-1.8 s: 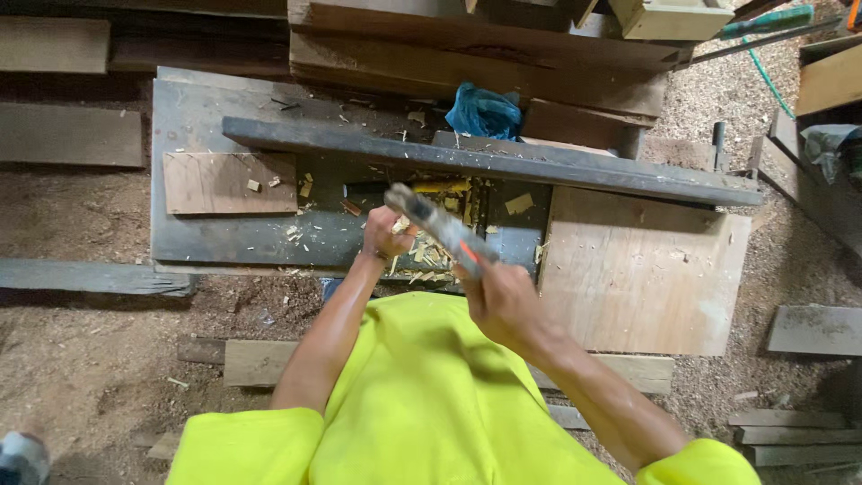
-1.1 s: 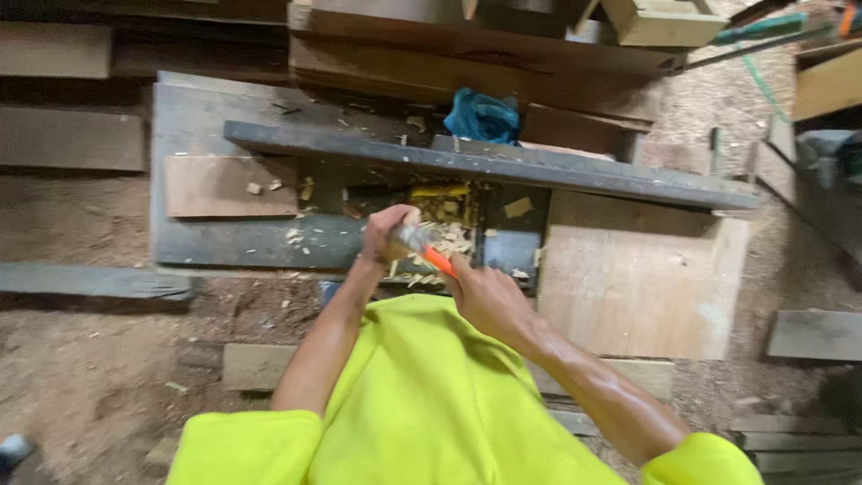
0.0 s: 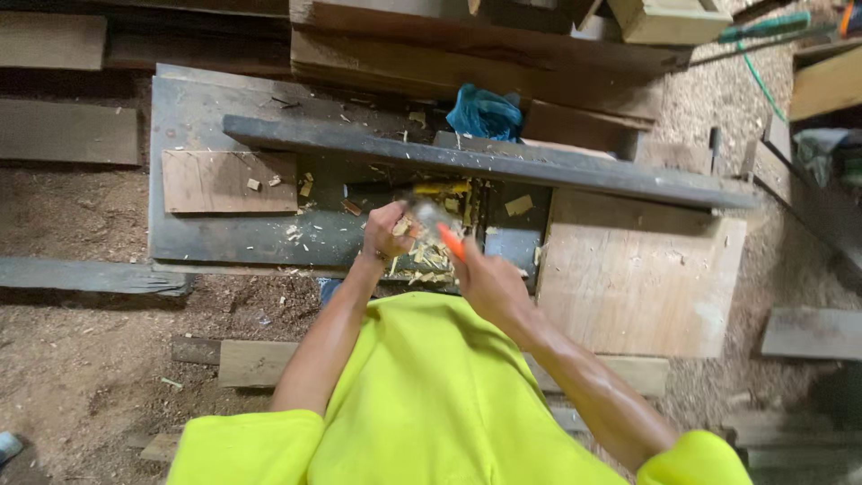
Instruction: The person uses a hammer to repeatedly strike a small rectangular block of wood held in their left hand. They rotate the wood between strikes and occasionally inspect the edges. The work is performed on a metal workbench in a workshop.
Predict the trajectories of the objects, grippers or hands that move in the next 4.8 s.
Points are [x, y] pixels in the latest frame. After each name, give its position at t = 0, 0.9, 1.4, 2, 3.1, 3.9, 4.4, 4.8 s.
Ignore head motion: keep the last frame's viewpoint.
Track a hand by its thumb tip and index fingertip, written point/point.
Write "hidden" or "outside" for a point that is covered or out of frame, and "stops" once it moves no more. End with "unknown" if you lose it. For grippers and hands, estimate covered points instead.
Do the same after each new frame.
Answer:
claw hammer with orange and black handle: [448, 240] [462, 228] [459, 226] [454, 227] [441, 244] [456, 243] [441, 240] [442, 239]
right hand: [457, 254]/[464, 248] [468, 251]/[479, 253] [465, 254]/[475, 252] [464, 257]/[474, 261] [450, 265]/[460, 259] [459, 272]/[473, 271] [452, 263]/[465, 260] [449, 259]/[452, 247]

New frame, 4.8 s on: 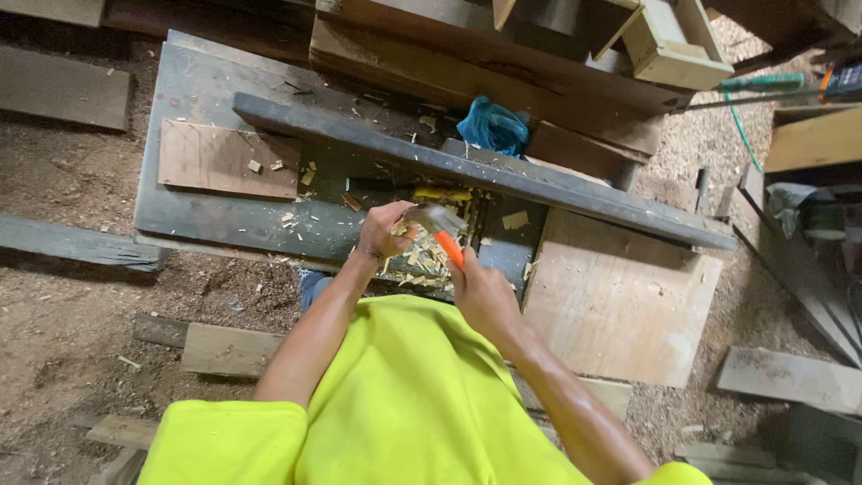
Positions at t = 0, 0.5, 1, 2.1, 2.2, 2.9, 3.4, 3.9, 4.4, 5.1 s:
claw hammer with orange and black handle: [448, 244] [464, 237] [480, 237] [488, 247] stops
small rectangular wood block: [401, 228] [408, 222] [410, 224] [381, 269] [381, 271] [381, 281] [376, 285] [382, 285] [389, 286] [390, 252]
left hand: [415, 219]/[419, 208] [418, 219]/[420, 209] [417, 219]/[419, 212] [418, 263]/[418, 263] [416, 265]/[415, 267] [414, 271]/[417, 268] [403, 273]/[410, 274] [413, 283]/[413, 284] [417, 292]/[412, 294] [407, 268]/[391, 262]
right hand: [455, 264]/[459, 253] [465, 252]/[470, 253] [470, 253]/[475, 252] [422, 246]/[415, 235] [429, 240]/[419, 237] [414, 242]/[408, 241] [405, 242]/[405, 248] [410, 235]/[401, 253] [410, 244]/[399, 256] [429, 230]/[427, 210]

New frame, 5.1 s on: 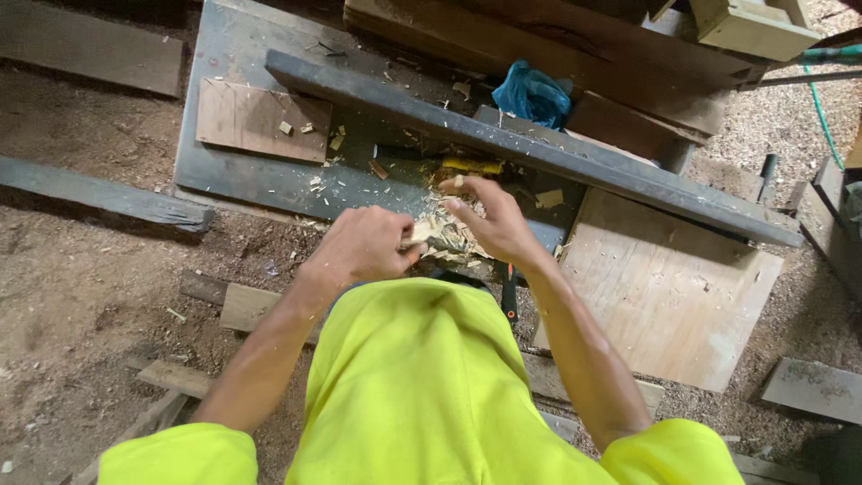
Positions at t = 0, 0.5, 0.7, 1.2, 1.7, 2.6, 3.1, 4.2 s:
small rectangular wood block: [401, 234] [396, 230] [394, 222] [386, 216] [391, 214] [410, 194] [435, 187] [416, 223]
left hand: [417, 252]/[403, 245] [418, 245]/[403, 235] [433, 232]/[407, 222] [416, 215]/[414, 198] [424, 224]/[411, 196] [437, 201]/[419, 163] [405, 196]/[364, 183] [403, 199]/[399, 186]
right hand: [443, 213]/[442, 192] [430, 243]/[428, 235] [430, 202]/[430, 205] [470, 181]/[476, 165] [430, 215]/[421, 223] [444, 180]/[443, 195] [502, 179]/[481, 191] [427, 203]/[403, 228]

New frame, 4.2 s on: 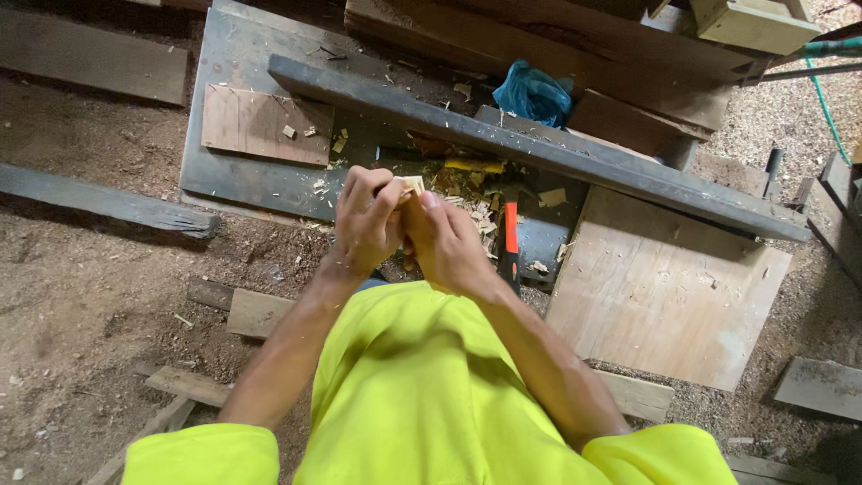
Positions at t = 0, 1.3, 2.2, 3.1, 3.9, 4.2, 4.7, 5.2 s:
claw hammer with orange and black handle: [510, 234] [510, 234] [510, 234] [510, 234] [518, 235] [518, 231] [495, 214] [506, 224]
small rectangular wood block: [418, 218] [461, 233] [462, 265] [481, 260] [407, 200] [395, 202] [405, 204] [403, 205]
left hand: [405, 195]/[400, 182] [432, 193]/[416, 186] [451, 263]/[450, 253] [398, 223]/[388, 228] [438, 212]/[427, 192] [411, 195]/[410, 191] [416, 199]/[418, 194] [411, 202]/[416, 194]
right hand: [428, 198]/[406, 225] [495, 208]/[439, 198] [460, 289]/[447, 268] [476, 274]/[485, 275] [506, 262]/[523, 250] [507, 266]/[527, 252] [493, 251]/[494, 262] [486, 244]/[488, 251]

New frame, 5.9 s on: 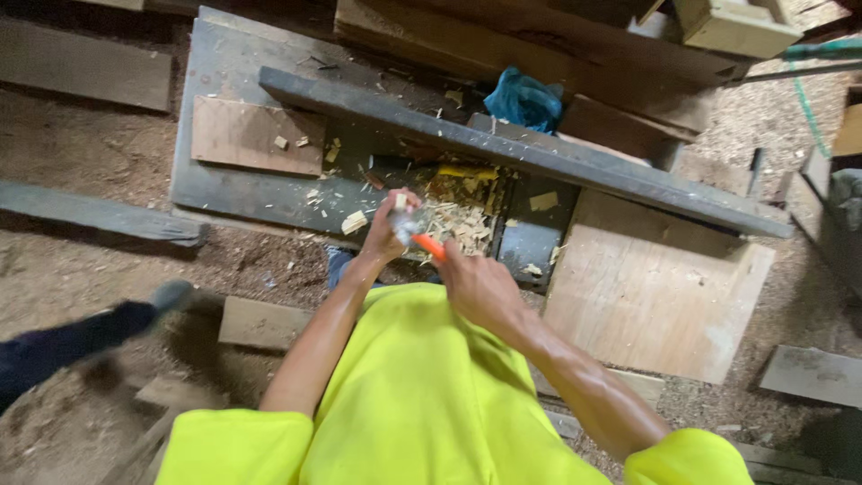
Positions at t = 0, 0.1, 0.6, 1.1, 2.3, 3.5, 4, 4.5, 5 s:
claw hammer with orange and black handle: [427, 244] [424, 243] [445, 256] [440, 233] [460, 226] [479, 242] [469, 239] [510, 211] [515, 218]
small rectangular wood block: [400, 209] [395, 208] [398, 222] [396, 220] [405, 216] [409, 219] [467, 232] [478, 225] [481, 230]
left hand: [408, 214]/[410, 206] [411, 217]/[408, 207] [415, 221]/[415, 210] [407, 216]/[415, 200] [407, 216]/[416, 204] [401, 203]/[384, 182] [412, 220]/[407, 209] [477, 241]/[488, 206] [491, 240]/[501, 201]
right hand: [437, 262]/[449, 263] [433, 260]/[447, 260] [442, 262]/[452, 251] [449, 259]/[461, 255] [456, 249]/[469, 250] [467, 258]/[479, 265] [460, 258]/[470, 260] [504, 228]/[512, 228] [504, 234]/[512, 229]

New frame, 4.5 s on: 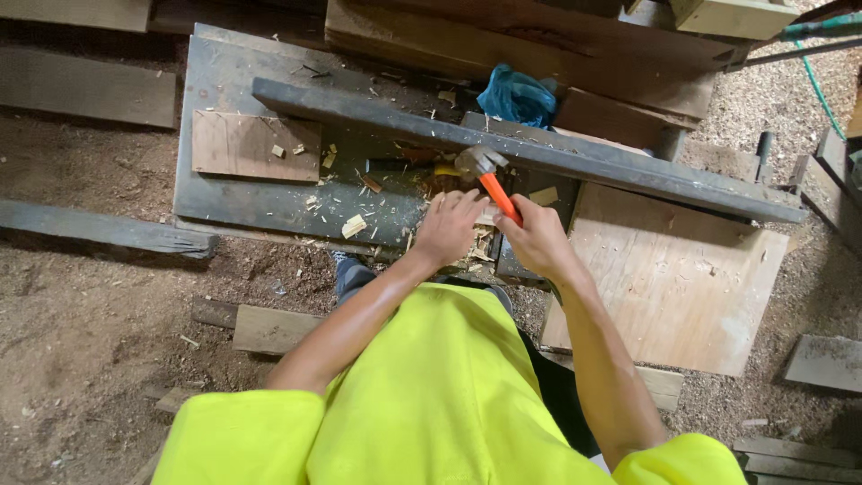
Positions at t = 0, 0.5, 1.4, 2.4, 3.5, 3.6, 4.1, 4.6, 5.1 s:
claw hammer with orange and black handle: [498, 198] [500, 207] [459, 229] [449, 226] [450, 235] [452, 237] [468, 245] [463, 241] [465, 235]
small rectangular wood block: [474, 216] [478, 221] [423, 215] stops
left hand: [475, 233]/[485, 197] [490, 231]/[499, 192] [439, 225]/[425, 195] [438, 221]/[424, 189] [436, 220]/[427, 199] stops
right hand: [499, 217]/[507, 217] [498, 223]/[507, 218] [457, 246]/[463, 236] [454, 243]/[469, 240] [456, 250]/[468, 250] [459, 252]/[474, 251] [471, 258]/[481, 252] [471, 259]/[485, 260] [468, 252]/[479, 241]

